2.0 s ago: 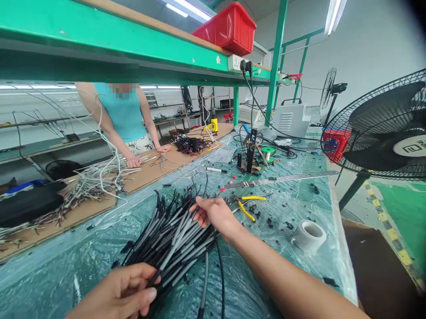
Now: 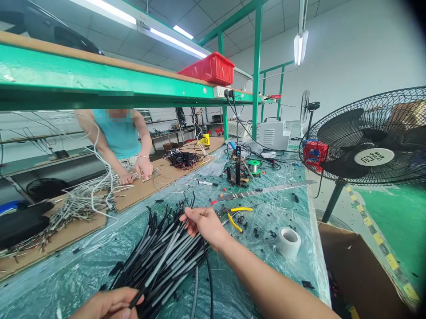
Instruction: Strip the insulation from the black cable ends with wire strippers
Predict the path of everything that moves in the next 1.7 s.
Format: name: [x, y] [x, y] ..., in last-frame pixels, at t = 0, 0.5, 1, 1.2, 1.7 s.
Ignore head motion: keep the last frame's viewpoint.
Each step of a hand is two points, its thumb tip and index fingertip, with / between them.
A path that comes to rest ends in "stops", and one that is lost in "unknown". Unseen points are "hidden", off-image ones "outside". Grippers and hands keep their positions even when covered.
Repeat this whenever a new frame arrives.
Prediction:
grey-sleeved black cable: [160, 264] [167, 269] [162, 258] [159, 258] [151, 270]
right hand: [183, 206]/[180, 222] [168, 222]/[167, 240] [164, 227]/[162, 245] stops

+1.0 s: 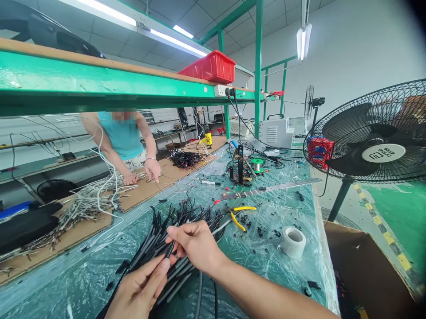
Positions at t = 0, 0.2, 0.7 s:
grey-sleeved black cable: [166, 257] [163, 258] [156, 269]
left hand: [172, 258]/[172, 272] [164, 255]/[163, 274] [157, 251]/[160, 287]

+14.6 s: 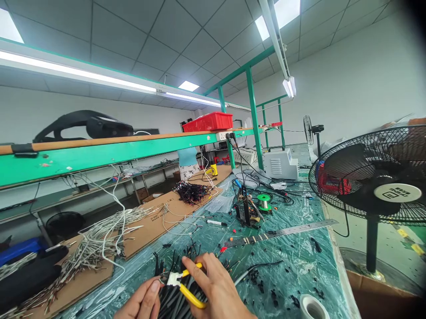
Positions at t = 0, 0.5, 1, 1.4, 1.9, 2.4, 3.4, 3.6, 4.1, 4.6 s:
yellow-handled wire cutters: [184, 283] [185, 286] [192, 275] [175, 312] [175, 312] [175, 314] [175, 314] [172, 314] [173, 313] [172, 318]
right hand: [202, 303]/[182, 258] [193, 304]/[180, 268] [189, 298]/[185, 274] outside outside outside outside outside outside outside

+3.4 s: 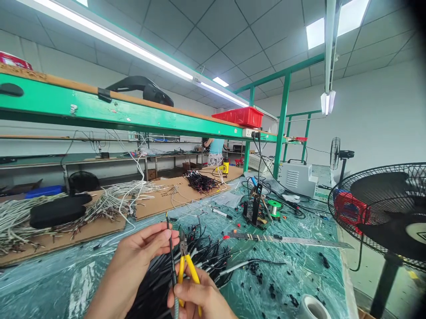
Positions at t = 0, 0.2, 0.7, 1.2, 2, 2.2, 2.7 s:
grey-sleeved black cable: [174, 273] [172, 274] [171, 278] [171, 280] [179, 264] [184, 253] [174, 239]
yellow-handled wire cutters: [186, 264] [185, 263] [186, 262] [186, 264] [192, 261] [196, 254] [208, 249]
left hand: [175, 229]/[171, 224] [174, 230]/[169, 226] [172, 232]/[166, 227] [173, 229]/[165, 226] [188, 242]/[182, 246] [195, 256]/[189, 262] [184, 235]/[180, 244]
right hand: [178, 290]/[175, 270] [179, 289]/[175, 270] [176, 290]/[172, 271] [174, 291]/[172, 272] [172, 289]/[179, 263] [175, 278]/[184, 260] [191, 254]/[199, 250]

